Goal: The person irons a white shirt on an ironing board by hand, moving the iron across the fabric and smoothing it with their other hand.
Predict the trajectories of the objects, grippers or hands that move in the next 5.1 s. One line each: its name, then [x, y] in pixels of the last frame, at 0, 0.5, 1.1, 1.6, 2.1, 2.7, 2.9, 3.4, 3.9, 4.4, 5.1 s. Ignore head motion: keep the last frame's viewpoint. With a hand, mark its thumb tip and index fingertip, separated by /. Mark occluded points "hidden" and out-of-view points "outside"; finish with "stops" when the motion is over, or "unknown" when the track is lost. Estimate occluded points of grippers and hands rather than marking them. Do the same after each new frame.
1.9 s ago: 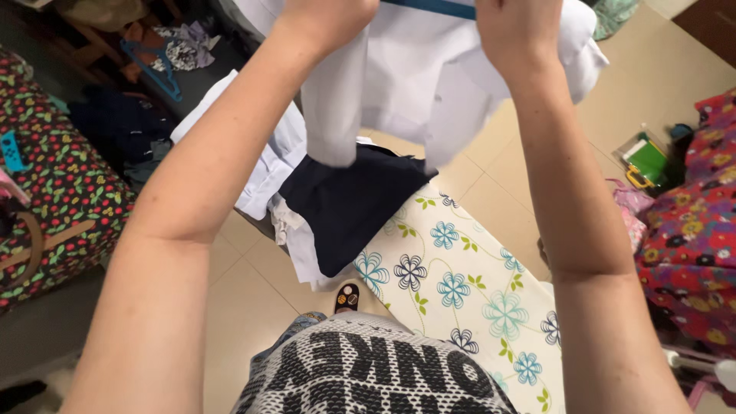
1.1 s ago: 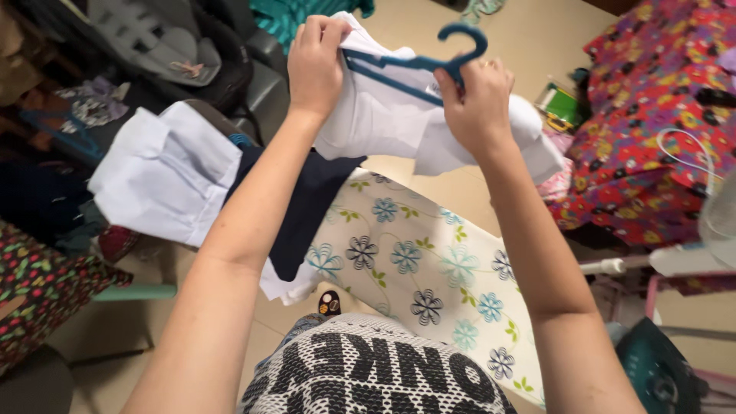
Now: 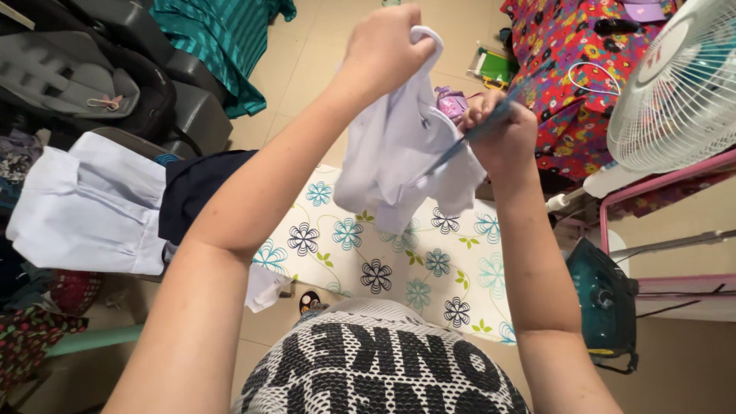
white collared shirt: [403, 149] [419, 146] [407, 157] [492, 117] [389, 225] [390, 232] [389, 230] [390, 230] [383, 227] [380, 232] [396, 230]
blue plastic hanger: [471, 132] [469, 116] [436, 129] [528, 144] [353, 181] [354, 194] [353, 185] [357, 185] [345, 205] [203, 189] [206, 196]
left hand: [428, 38]/[412, 31] [441, 40]/[425, 36] [427, 59]/[417, 51] [448, 23]/[458, 13] [314, 187]/[310, 185] [334, 193]/[344, 189] [329, 185]/[340, 181] [333, 190]/[344, 184] [322, 199]/[333, 196] [198, 214]/[203, 213] [219, 228]/[204, 219]
right hand: [505, 111]/[494, 115] [489, 105]/[483, 94] [455, 121]/[444, 117] [551, 108]/[525, 99] [375, 165]/[369, 162] [373, 179]/[374, 167] [397, 191]/[417, 170] [396, 193]/[416, 175] [401, 185]/[398, 185] [358, 213]/[357, 201] [289, 241]/[276, 209]

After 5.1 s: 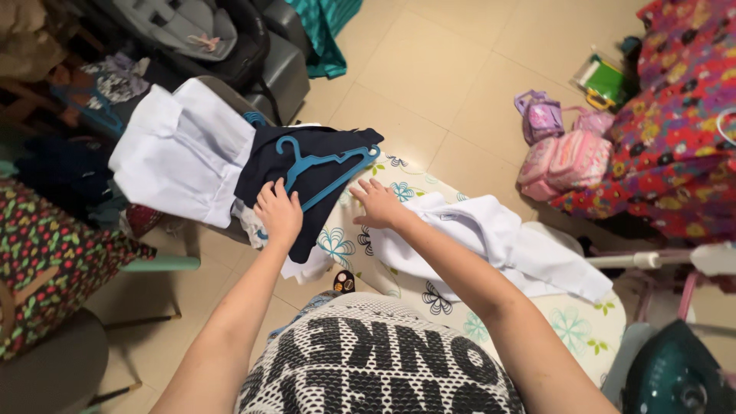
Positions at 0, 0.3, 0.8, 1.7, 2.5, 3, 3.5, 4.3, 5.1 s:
white collared shirt: [471, 241] [471, 241] [475, 237] [610, 159] [484, 249] [498, 243] [494, 235] [467, 243] [458, 244]
blue plastic hanger: [319, 176] [311, 156] stops
left hand: [296, 193]/[285, 181] [372, 214]/[365, 198] [398, 201]/[391, 185] [477, 111]/[469, 80] [437, 197]/[439, 185] [465, 204]/[476, 174] [442, 173]/[438, 173] [401, 249]/[396, 237] [367, 273]/[349, 257]
right hand: [357, 223]/[352, 188] [432, 200]/[424, 173] [498, 205]/[499, 195] outside [467, 217]/[480, 194] [440, 273]/[455, 258] [548, 260]/[533, 253] [508, 293]/[497, 288] [481, 318]/[478, 311]

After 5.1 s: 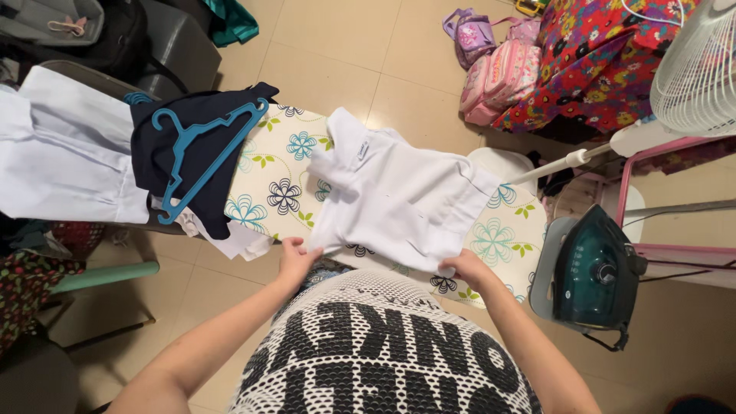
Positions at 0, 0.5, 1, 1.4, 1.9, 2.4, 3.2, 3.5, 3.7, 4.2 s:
white collared shirt: [403, 198] [398, 196] [393, 192] [382, 189] [382, 193] [398, 200] stops
left hand: [321, 249]/[301, 238] [319, 204]/[308, 199] [323, 167]/[310, 155] [289, 158]/[279, 144] [304, 168]/[289, 142] [338, 231]/[352, 225] [447, 196]/[451, 167] [531, 205]/[526, 161] [551, 218]/[553, 172] [581, 241]/[590, 194]
right hand: [442, 263]/[439, 258] [446, 259]/[457, 251] [453, 215]/[476, 211] [455, 223]/[471, 213] [432, 247]/[450, 230] [437, 295]/[432, 293] [588, 246]/[633, 225] [549, 242]/[602, 217] [562, 247]/[620, 225] [571, 261]/[638, 254]

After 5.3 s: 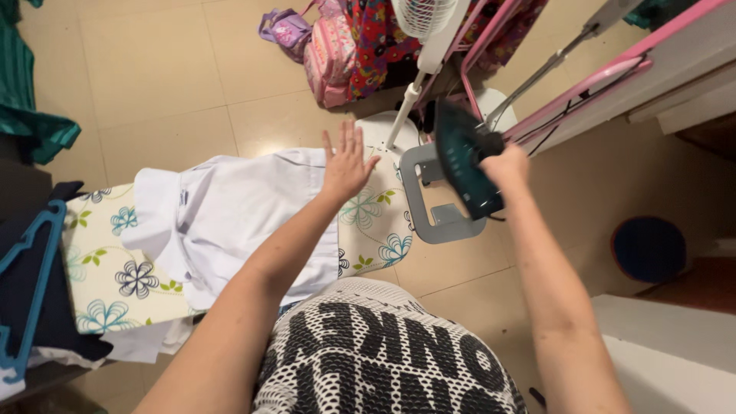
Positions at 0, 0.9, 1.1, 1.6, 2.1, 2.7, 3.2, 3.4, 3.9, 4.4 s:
white collared shirt: [247, 224] [237, 219] [223, 223] [223, 227] [208, 242] [205, 244] stops
dark teal steam iron: [468, 159] [386, 54] [318, 86] [213, 98] [193, 193] [199, 218] [187, 225] [187, 227] [184, 234] [166, 239]
left hand: [379, 156]/[358, 126] [282, 235]/[275, 225] [283, 255]/[279, 250] [183, 261]/[162, 258] [124, 253]/[112, 255] [119, 242]/[93, 257] [87, 238]/[98, 241] [87, 237]/[97, 240] [87, 235]/[102, 239] [90, 238]/[104, 241]
right hand: [482, 160]/[495, 146] [451, 37]/[451, 13] [370, 58]/[368, 32] [273, 70]/[263, 50] [228, 167]/[216, 156] [228, 200]/[227, 192] [219, 209]/[222, 200] [220, 212]/[223, 204] [224, 222]/[221, 203] [204, 223]/[202, 210]

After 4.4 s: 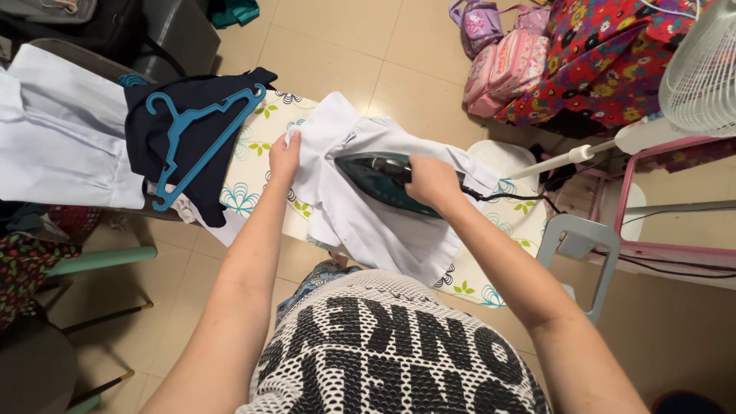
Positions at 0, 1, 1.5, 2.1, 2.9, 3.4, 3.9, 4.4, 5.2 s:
dark teal steam iron: [394, 181] [441, 193] [399, 174] [405, 172] [407, 179] [428, 195] [423, 194] [441, 203] [442, 206]
left hand: [298, 132]/[300, 139] [298, 129]/[300, 135] [299, 132]/[300, 136] [299, 132]/[299, 136] [302, 130]/[302, 134] [296, 124]/[296, 131] [298, 123]/[295, 125] stops
right hand: [413, 182]/[417, 170] [466, 198]/[468, 187] [424, 176]/[425, 166] [429, 174]/[425, 164] [427, 177]/[426, 170] [451, 192]/[446, 183] [454, 196]/[447, 185] [466, 205]/[454, 198] [467, 206]/[456, 200]

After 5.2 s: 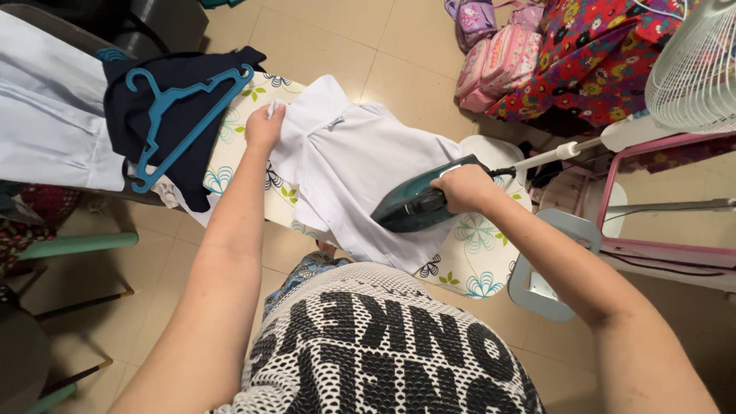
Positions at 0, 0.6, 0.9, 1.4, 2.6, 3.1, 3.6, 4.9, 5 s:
dark teal steam iron: [425, 198] [373, 164] [405, 181] [363, 147] [383, 160] [362, 150] [409, 183] [403, 166] [398, 175]
left hand: [282, 107]/[278, 110] [282, 108]/[278, 111] [281, 109]/[276, 112] [275, 118]/[266, 128] [277, 155]/[274, 163] [277, 153]/[273, 162] [276, 149]/[272, 158] stops
right hand: [451, 198]/[440, 191] [397, 162]/[396, 154] [427, 179]/[426, 170] [382, 148]/[388, 138] [399, 161]/[407, 149] [384, 150]/[388, 141] [435, 186]/[436, 175] [427, 166]/[429, 157] [427, 172]/[426, 163]

